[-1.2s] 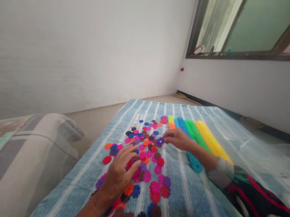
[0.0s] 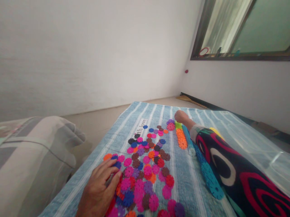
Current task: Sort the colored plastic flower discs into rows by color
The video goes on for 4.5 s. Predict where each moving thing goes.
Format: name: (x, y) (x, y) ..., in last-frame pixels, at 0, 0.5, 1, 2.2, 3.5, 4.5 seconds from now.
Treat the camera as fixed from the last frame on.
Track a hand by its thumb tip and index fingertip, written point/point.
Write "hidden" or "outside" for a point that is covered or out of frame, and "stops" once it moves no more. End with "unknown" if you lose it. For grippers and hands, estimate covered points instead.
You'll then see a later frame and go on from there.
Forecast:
pile of mixed-color flower discs: (143, 172) (143, 172) (143, 172) (138, 183) (139, 182) (138, 187)
left hand: (120, 174)/(118, 173) (121, 174)/(120, 174) (122, 174)/(121, 175) (111, 170)/(117, 162) (124, 183)/(128, 173) (108, 169)/(113, 161)
right hand: (174, 118)/(175, 117) (168, 125)/(167, 126) unknown

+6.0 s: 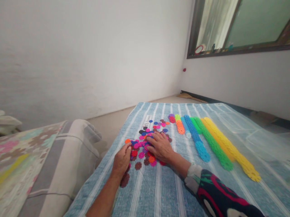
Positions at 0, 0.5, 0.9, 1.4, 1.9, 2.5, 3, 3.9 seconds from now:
left hand: (130, 147)/(132, 143) (138, 147)/(139, 143) (136, 146)/(137, 142) (138, 148)/(139, 142) (143, 151)/(143, 145) (146, 153)/(146, 147) stops
right hand: (149, 147)/(148, 140) (150, 140)/(153, 136) (149, 143)/(151, 138) (147, 155)/(148, 147) (152, 173)/(146, 170) (154, 146)/(156, 144) (160, 141)/(158, 141) (186, 127)/(184, 129)

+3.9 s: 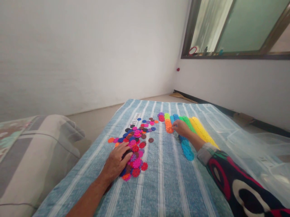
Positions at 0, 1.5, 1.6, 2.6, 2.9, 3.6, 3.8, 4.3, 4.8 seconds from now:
left hand: (131, 153)/(132, 149) (123, 154)/(127, 150) (123, 154)/(127, 150) (123, 154)/(128, 151) (130, 157)/(132, 152) (125, 156)/(130, 153) (124, 155)/(130, 153) (119, 154)/(126, 150) (121, 153)/(126, 150)
right hand: (174, 127)/(172, 129) (143, 141)/(142, 142) (141, 142)/(140, 143) (139, 166)/(138, 164) (141, 164)/(141, 164) (142, 152)/(142, 148) (149, 146)/(149, 145) (150, 148)/(149, 149) (147, 151)/(146, 153)

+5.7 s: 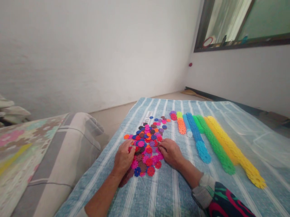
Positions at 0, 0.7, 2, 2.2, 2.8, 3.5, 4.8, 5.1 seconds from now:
left hand: (133, 146)/(134, 141) (139, 147)/(140, 142) (139, 147)/(140, 143) (139, 147)/(140, 143) (138, 147)/(139, 143) (138, 147)/(140, 143) (140, 149)/(144, 145) (141, 149)/(145, 145)
right hand: (160, 147)/(158, 150) (157, 148)/(156, 152) (156, 148)/(155, 150) (156, 149)/(156, 150) (156, 149)/(155, 150) (157, 149)/(155, 150) (145, 165)/(141, 153) (144, 166)/(140, 155)

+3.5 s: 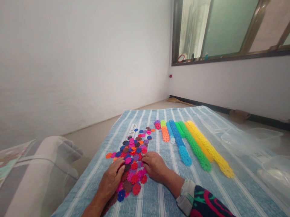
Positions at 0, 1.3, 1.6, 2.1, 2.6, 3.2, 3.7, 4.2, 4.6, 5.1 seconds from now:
pile of mixed-color flower discs: (132, 162) (129, 161) (129, 162) (130, 162) (130, 159) (130, 166) stops
right hand: (144, 164)/(142, 166) (131, 186)/(126, 172) (130, 186)/(124, 175) (133, 183)/(128, 174) (128, 182)/(121, 181) (143, 158)/(139, 151) (136, 161)/(131, 160) (140, 159)/(137, 160) (140, 162)/(138, 166) (139, 162)/(137, 166)

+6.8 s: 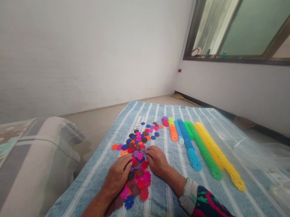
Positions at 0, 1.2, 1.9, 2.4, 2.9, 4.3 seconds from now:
dark blue flower disc: (153, 137) (153, 137) (153, 138) (167, 139) (182, 142) hidden
right hand: (148, 155)/(145, 157) (158, 136)/(158, 136) (157, 138)/(153, 137) (168, 139)/(167, 140) (183, 142)/(181, 142) (166, 141)/(165, 142)

